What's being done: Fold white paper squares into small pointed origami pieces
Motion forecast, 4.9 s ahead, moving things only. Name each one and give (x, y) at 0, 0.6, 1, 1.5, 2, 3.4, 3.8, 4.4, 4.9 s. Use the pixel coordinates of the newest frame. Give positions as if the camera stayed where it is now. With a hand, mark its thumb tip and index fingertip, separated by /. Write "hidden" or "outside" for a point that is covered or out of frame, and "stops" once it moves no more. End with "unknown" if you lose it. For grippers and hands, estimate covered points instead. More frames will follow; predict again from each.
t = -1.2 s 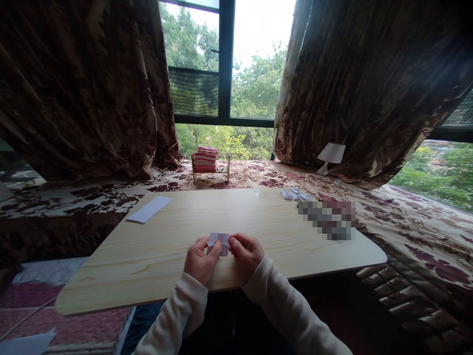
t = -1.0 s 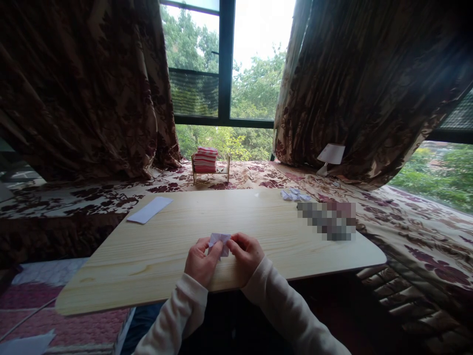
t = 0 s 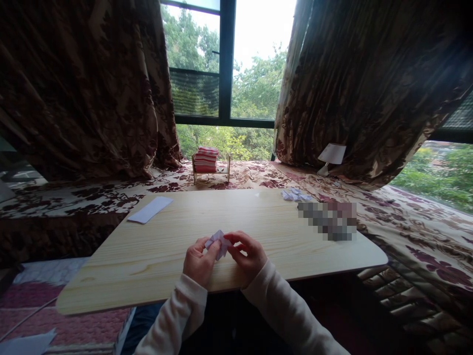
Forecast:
left hand: (220, 241)/(222, 244) (222, 242)/(224, 245) (223, 244)/(224, 250) (223, 246)/(225, 255) (221, 243)/(225, 247) (223, 243)/(224, 251) (223, 246)/(227, 253) (230, 249)/(230, 254) (225, 247)/(227, 248)
right hand: (230, 249)/(224, 240) (228, 246)/(225, 244) (231, 244)/(228, 247) (231, 243)/(229, 247) (230, 248)/(227, 248) (230, 248)/(226, 251) (231, 249)/(228, 251) (233, 247)/(231, 251) (236, 238)/(233, 243)

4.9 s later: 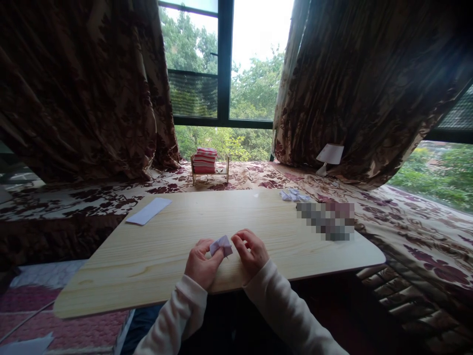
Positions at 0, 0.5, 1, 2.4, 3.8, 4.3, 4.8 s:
folded white origami paper: (222, 247) (221, 245) (220, 246) (221, 247) (226, 255) (229, 254) (223, 246)
left hand: (224, 248)/(225, 249) (227, 247)/(226, 250) (226, 247)/(225, 256) (224, 245)/(226, 245) (229, 253)/(231, 261) (231, 254)/(235, 259) (225, 245)/(229, 250)
right hand: (234, 239)/(232, 244) (231, 243)/(231, 249) (230, 246)/(229, 250) (229, 246)/(231, 252) (229, 250)/(230, 255) (234, 235)/(234, 250) (229, 243)/(232, 253)

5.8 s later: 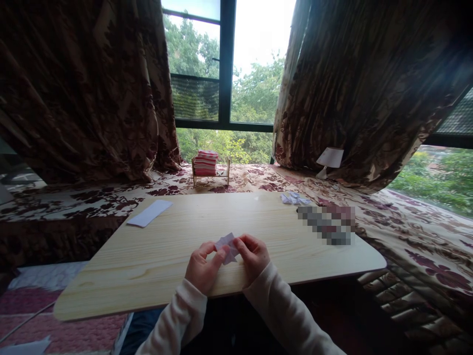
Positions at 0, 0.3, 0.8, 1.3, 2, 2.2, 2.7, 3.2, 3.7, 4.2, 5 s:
folded white origami paper: (227, 248) (226, 250) (235, 250) (227, 259) (225, 235) (226, 236) (225, 237) (227, 236) (224, 235) (227, 236) (231, 230)
left hand: (226, 248)/(229, 252) (228, 250)/(230, 253) (222, 266)/(223, 254) (226, 260)/(234, 264) (225, 234)/(230, 238) (227, 238)/(229, 249) (226, 239)/(226, 253) (228, 241)/(229, 253) (229, 242)/(229, 252) (232, 244)/(233, 240) (234, 245)/(236, 249)
right hand: (234, 240)/(235, 249) (230, 245)/(228, 247) (245, 252)/(237, 253) (239, 270)/(231, 273) (232, 242)/(228, 247) (234, 245)/(228, 246) (231, 247)/(227, 250) (233, 246)/(232, 250) (237, 240)/(237, 248) (232, 242)/(233, 246) (238, 238)/(237, 242)

